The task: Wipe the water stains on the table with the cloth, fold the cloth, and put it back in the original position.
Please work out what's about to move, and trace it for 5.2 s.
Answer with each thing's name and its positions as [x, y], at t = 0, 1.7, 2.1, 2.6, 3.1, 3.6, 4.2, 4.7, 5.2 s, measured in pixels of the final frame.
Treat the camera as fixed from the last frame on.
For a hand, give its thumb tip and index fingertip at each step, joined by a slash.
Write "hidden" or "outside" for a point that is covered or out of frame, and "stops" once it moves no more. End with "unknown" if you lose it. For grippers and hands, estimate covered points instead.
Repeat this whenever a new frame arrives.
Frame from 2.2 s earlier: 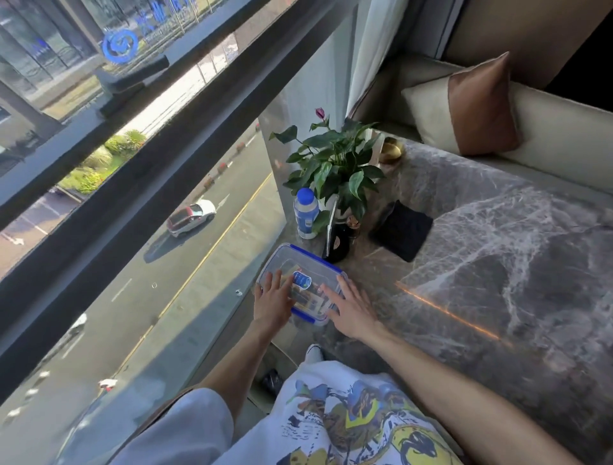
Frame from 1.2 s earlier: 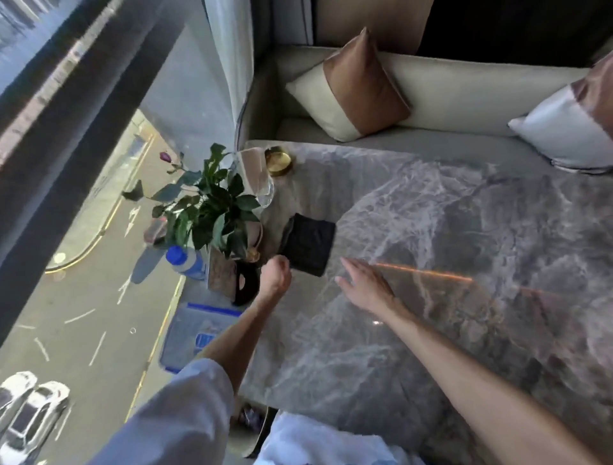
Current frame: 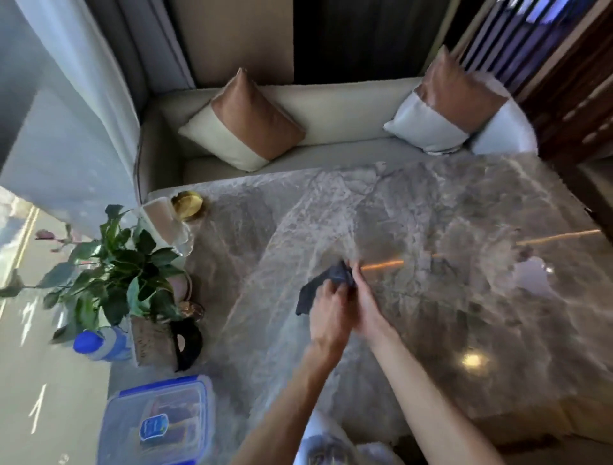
dark grey cloth: [324, 287] outside outside [610, 304] [566, 289] [536, 265] [523, 269] [520, 284] [500, 297]
left hand: [346, 300]/[347, 289] [573, 322]/[538, 299] [486, 300]/[470, 281] unknown
right hand: [352, 263]/[332, 277] outside outside unknown

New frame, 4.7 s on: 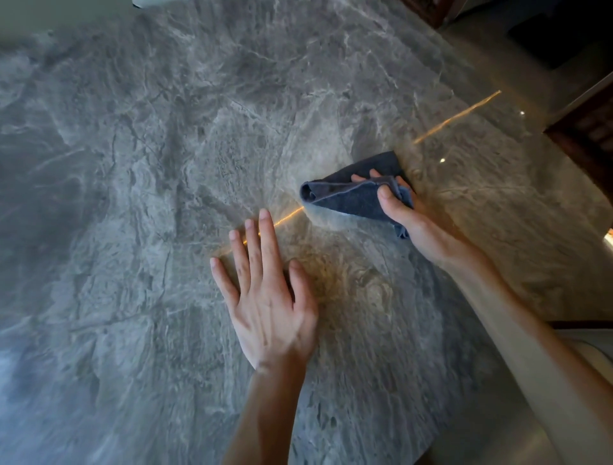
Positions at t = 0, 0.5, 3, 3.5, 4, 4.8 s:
dark grey cloth: [360, 194] [322, 239] [228, 305] [162, 372] [225, 429] [270, 306]
left hand: [289, 261]/[258, 212] [193, 298]/[183, 248] outside outside outside [194, 400]/[131, 372]
right hand: [377, 185]/[356, 171] [321, 256]/[312, 224] [180, 328]/[185, 276] [114, 407]/[103, 350] outside/[166, 427] [245, 329]/[223, 290]

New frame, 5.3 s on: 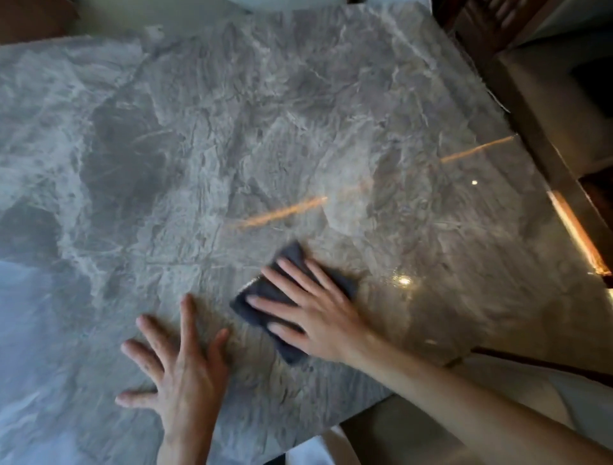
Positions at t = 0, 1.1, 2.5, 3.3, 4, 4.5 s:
dark grey cloth: [290, 301] [345, 343] outside outside outside outside
left hand: [230, 328]/[189, 298] [121, 405]/[89, 371] unknown
right hand: [274, 323]/[255, 295] [343, 368]/[308, 362] unknown

